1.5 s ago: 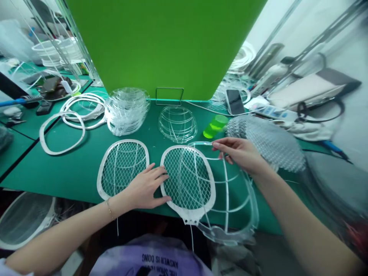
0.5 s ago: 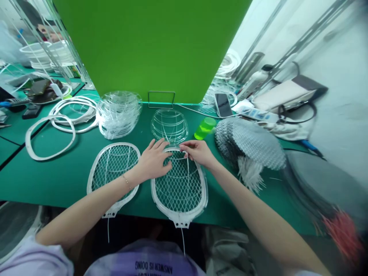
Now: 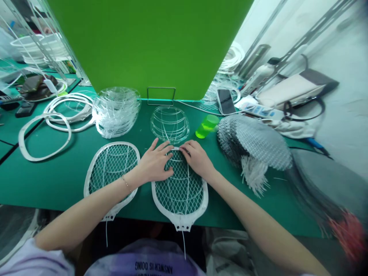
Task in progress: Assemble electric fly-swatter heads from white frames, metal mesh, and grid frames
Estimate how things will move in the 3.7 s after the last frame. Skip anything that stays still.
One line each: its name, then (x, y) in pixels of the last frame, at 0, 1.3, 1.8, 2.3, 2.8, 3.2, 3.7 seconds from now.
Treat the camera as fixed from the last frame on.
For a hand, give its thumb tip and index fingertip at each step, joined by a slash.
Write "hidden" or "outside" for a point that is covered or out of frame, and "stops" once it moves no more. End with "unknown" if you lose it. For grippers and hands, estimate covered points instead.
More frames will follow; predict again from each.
left hand: (172, 167)/(174, 157) (174, 170)/(174, 160) (174, 171)/(176, 160) (175, 171)/(175, 158) (178, 169)/(172, 161) (178, 186)/(183, 167) (181, 211)/(184, 169)
right hand: (180, 148)/(176, 150) (178, 148)/(180, 149) (179, 148)/(181, 150) (180, 148)/(181, 149) (177, 149)/(180, 145) (188, 212)/(190, 201) (186, 219)/(189, 217)

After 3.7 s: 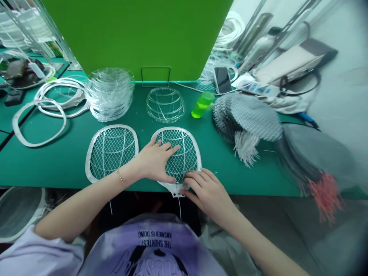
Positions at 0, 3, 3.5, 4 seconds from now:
clear plastic grid frame: (177, 156) (168, 157) stops
left hand: (177, 181)/(180, 146) (152, 183)/(157, 182) stops

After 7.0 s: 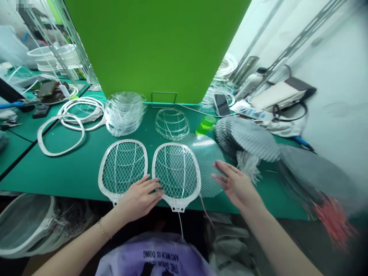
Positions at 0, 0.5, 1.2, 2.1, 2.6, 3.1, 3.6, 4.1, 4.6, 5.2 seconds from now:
fine metal mesh with red wire: (201, 165) (181, 174) (174, 173) stops
left hand: (160, 198)/(164, 194) (148, 190)/(152, 171) (159, 197)/(165, 180) (180, 196)/(181, 173) (181, 198)/(182, 171) (179, 197)/(185, 178) (175, 198)/(185, 184) (176, 205)/(183, 185) stops
right hand: (216, 164)/(218, 163) (193, 169)/(196, 171) (186, 169)/(189, 172) (189, 188)/(186, 179) (189, 184)/(186, 171) (199, 193)/(189, 182) (182, 223)/(182, 206) (181, 219)/(176, 212) (175, 220)/(172, 217) (176, 223)/(170, 218)

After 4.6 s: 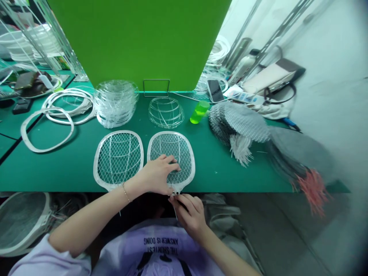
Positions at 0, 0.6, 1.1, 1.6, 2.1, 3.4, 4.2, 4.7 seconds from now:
white swatter frame with mesh: (119, 159) (119, 159) (119, 159) (119, 159) (119, 159) (119, 159) (119, 159) (116, 167)
left hand: (174, 190)/(180, 171) (173, 189)/(179, 171) (176, 189)/(180, 170) (175, 190)/(180, 171) (138, 195)/(153, 166) (124, 191)/(128, 187) (123, 191)/(129, 188) (69, 202)/(78, 204)
right hand: (174, 202)/(170, 200) (175, 205)/(169, 202) (181, 203)/(176, 199) (179, 205)/(174, 205) (202, 220)/(192, 211) (137, 193)/(130, 192) (132, 199)/(131, 205) (106, 194)/(102, 198)

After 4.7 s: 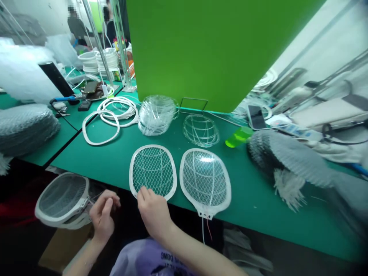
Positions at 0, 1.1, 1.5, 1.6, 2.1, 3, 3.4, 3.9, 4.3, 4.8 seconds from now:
white swatter frame with mesh: (153, 172) (207, 176) (204, 176) (204, 177) (205, 178) (204, 180) (201, 181) stops
left hand: (114, 193)/(119, 198) (193, 171)/(185, 163) (188, 170)/(183, 163) (187, 170)/(183, 163) (211, 188)/(211, 167) (211, 192)/(210, 169) (215, 176)/(206, 148) (217, 176)/(211, 149) (215, 175)/(209, 150) (219, 175)/(218, 154)
right hand: (143, 195)/(138, 198) (236, 171)/(228, 165) (229, 171)/(226, 165) (229, 171)/(227, 165) (230, 171)/(231, 162) (212, 163)/(213, 152) (212, 162)/(213, 153) (208, 163)/(204, 148) (210, 167)/(217, 151) (211, 177)/(228, 160)

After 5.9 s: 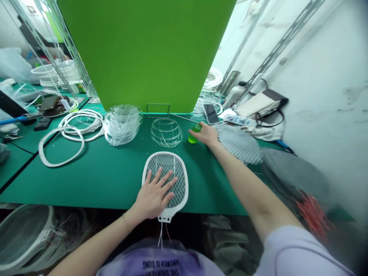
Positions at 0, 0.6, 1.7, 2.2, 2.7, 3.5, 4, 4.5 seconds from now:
green plastic bottle: (195, 133) (199, 191) (171, 144) (153, 147) (145, 159) (151, 195) (167, 215) (189, 186)
left hand: (174, 193)/(179, 177) (173, 193)/(179, 177) (189, 208)/(193, 185) (189, 209)/(188, 184) (187, 209)/(188, 182) (161, 168)/(167, 157) (161, 170)/(162, 156) (167, 176)/(171, 160)
right hand: (190, 128)/(199, 124) (186, 182)/(193, 180) (168, 137)/(175, 134) (148, 141)/(153, 137) (136, 156)/(140, 151) (138, 190)/(144, 187) (153, 205)/(156, 202) (179, 178)/(185, 178)

